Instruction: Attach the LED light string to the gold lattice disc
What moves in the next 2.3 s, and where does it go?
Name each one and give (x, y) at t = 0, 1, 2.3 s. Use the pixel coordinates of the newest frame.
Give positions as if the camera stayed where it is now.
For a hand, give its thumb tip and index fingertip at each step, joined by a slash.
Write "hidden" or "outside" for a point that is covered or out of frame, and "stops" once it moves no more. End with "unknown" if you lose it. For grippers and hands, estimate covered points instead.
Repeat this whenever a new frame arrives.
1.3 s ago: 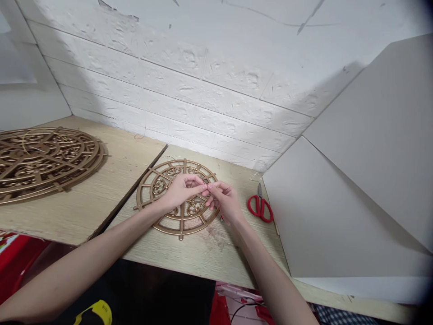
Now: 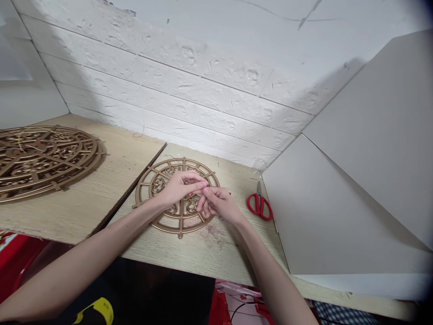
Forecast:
right hand: (202, 188)/(192, 201) (203, 192)/(195, 197) (202, 188)/(199, 191)

